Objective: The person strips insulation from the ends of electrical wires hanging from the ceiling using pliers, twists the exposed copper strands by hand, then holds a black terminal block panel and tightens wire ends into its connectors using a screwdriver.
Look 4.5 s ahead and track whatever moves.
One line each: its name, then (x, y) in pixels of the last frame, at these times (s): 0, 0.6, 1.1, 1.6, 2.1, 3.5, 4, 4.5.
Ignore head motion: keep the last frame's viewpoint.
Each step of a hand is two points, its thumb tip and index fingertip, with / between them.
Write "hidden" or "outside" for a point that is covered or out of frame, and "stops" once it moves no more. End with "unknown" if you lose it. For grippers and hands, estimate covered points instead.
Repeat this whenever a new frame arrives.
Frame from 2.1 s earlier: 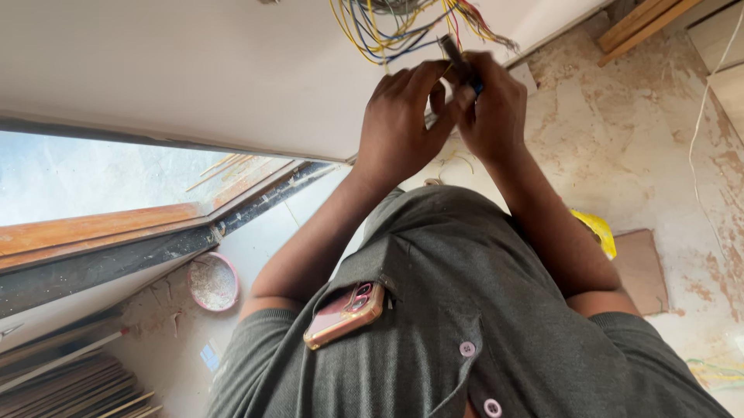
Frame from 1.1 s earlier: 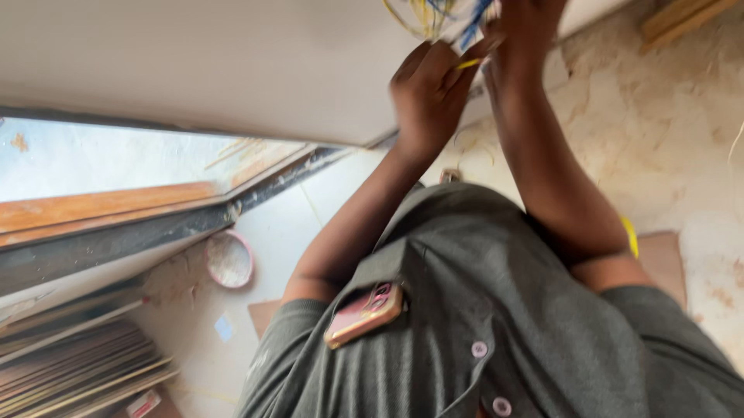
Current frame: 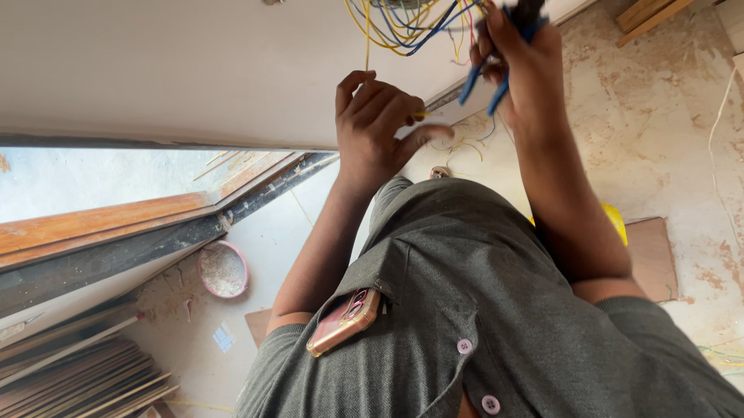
blue-handled pliers: (511, 35) (562, 119) (502, 109) (482, 129) (491, 139) (631, 69) (552, 319) hidden
yellow electrical wire: (367, 52) (345, 70) stops
blue electrical wire: (407, 44) (442, 97) (415, 81) (404, 91) (410, 98) (462, 105) (404, 99) (429, 99)
left hand: (449, 127)/(414, 122) (484, 128)/(504, 111) (483, 113)/(482, 97) (463, 122)/(460, 113) (462, 137)/(468, 123) (516, 156)/(535, 146) (465, 187)/(448, 167) (476, 196)/(458, 181)
right hand: (498, 15)/(491, 30) (516, 127)/(516, 128) (481, 130)/(494, 123) (457, 183)/(461, 160) (475, 145)/(496, 114) (630, 50)/(611, 38) (534, 301)/(534, 294) (503, 328)/(501, 311)

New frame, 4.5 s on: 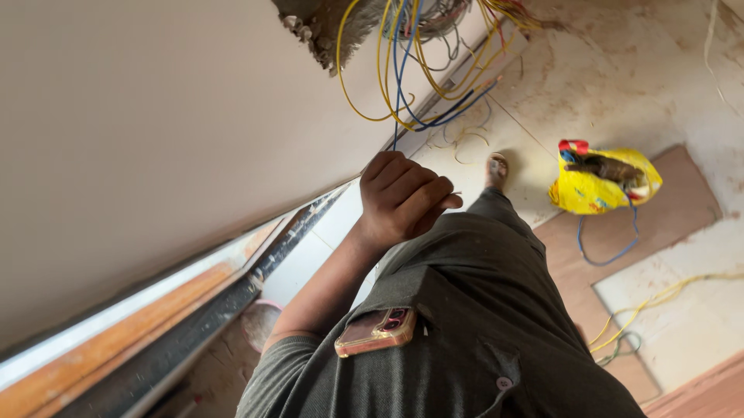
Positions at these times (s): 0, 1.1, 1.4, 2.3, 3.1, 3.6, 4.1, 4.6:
blue-handled pliers: hidden hidden (636, 172) (560, 136) (561, 114) (524, 85) (518, 83) outside
blue electrical wire: (395, 134) (516, 97) stops
yellow electrical wire: (401, 121) (437, 134) (434, 119) (470, 108) (489, 91) (451, 81) (447, 72) (470, 74)
left hand: (464, 193)/(443, 185) (498, 190)/(475, 192) (461, 177)/(488, 143) (538, 144)/(541, 130) (539, 125)/(539, 114) (512, 97)/(506, 95) (541, 97)/(500, 112) (551, 107)/(551, 100)
right hand: (530, 299)/(524, 284) (609, 237)/(593, 228) (623, 170)/(602, 161) (551, 157)/(546, 126) (543, 118)/(553, 78) (517, 102)/(516, 73) (520, 100)/(519, 94) outside

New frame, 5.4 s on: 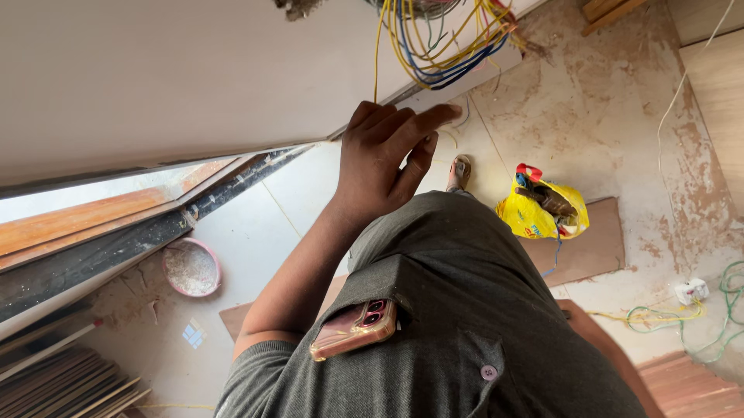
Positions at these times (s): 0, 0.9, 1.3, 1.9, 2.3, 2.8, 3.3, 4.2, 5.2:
yellow electrical wire: (375, 77) (388, 105) (402, 120) (423, 145) (440, 140) (370, 101) (387, 105) (381, 87) (445, 90)
left hand: (429, 136)/(451, 109) (445, 143)/(449, 130) unknown
right hand: (538, 311)/(529, 296) (461, 125)/(474, 120) (472, 109)/(469, 110) (477, 88)/(473, 99) (475, 93)/(475, 108) (483, 78)/(486, 80) (495, 104)/(494, 92) (476, 96)/(483, 89) (496, 143)/(509, 145)

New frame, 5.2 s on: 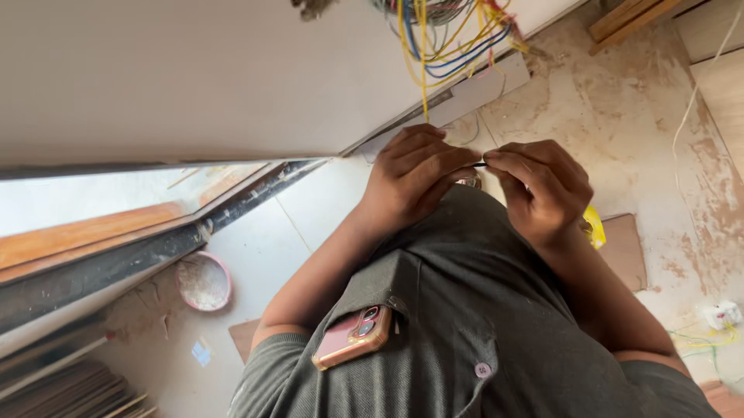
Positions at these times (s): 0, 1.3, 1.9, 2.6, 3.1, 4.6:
blue electrical wire: (430, 65) (430, 65) (430, 65) (436, 86) (441, 87) (454, 112)
yellow electrical wire: (424, 95) (410, 108) (399, 87) stops
left hand: (474, 177)/(474, 153) (460, 168)/(458, 153) (471, 138)/(459, 112) (465, 127)/(467, 106) (465, 129)/(470, 109) (470, 163)/(495, 149)
right hand: (490, 154)/(500, 155) (480, 154)/(484, 157) (490, 62)/(482, 42) (519, 123)/(532, 120) (509, 120)/(529, 110) (500, 164)/(511, 163)

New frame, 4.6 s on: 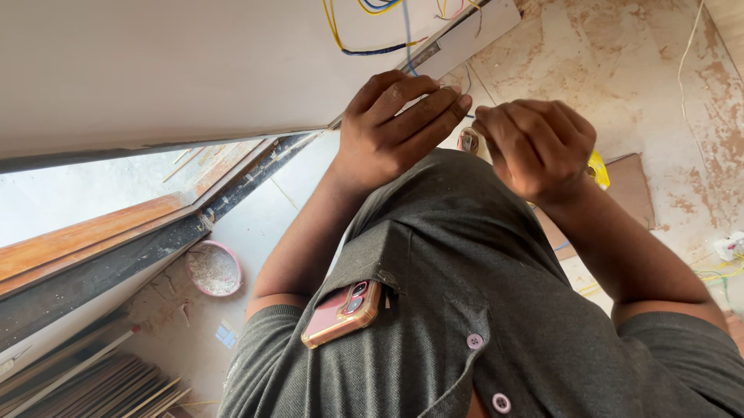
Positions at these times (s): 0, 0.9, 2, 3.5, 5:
blue electrical wire: (409, 56) (330, 34) (37, 31) outside outside
left hand: (441, 115)/(464, 95) (397, 85)/(407, 50) (193, 81)/(164, 70) (104, 86)/(64, 63) (159, 77)/(135, 55)
right hand: (475, 112)/(486, 109) (456, 65)/(458, 63) (220, 73)/(232, 52) (148, 89)/(177, 79) (223, 73)/(232, 88)

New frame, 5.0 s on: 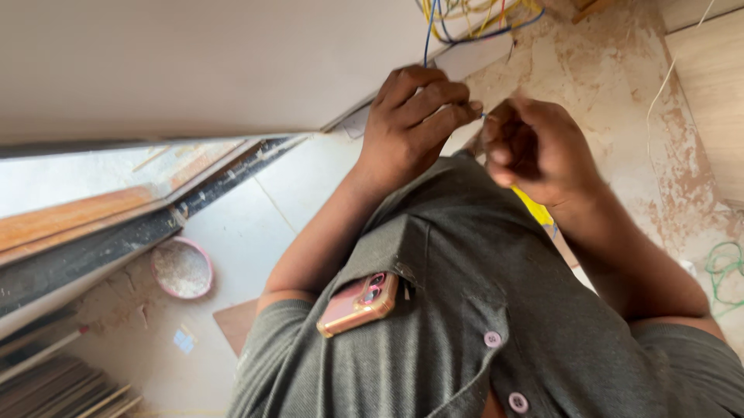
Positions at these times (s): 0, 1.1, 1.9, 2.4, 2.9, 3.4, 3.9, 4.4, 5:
yellow electrical wire: hidden hidden hidden hidden hidden (422, 53) (425, 70) (421, 70) (432, 62)
blue electrical wire: (425, 52) (449, 59) (438, 45) (457, 54) (476, 62) (495, 71) stops
left hand: (465, 120)/(474, 105) (491, 137)/(492, 123) (488, 130)/(489, 108) unknown
right hand: (506, 121)/(495, 131) (528, 135)/(522, 126) outside (533, 155)/(537, 134) (546, 127)/(543, 125) (519, 127)/(531, 119) (513, 119)/(526, 118) (519, 119)/(516, 107) (518, 110)/(533, 104)

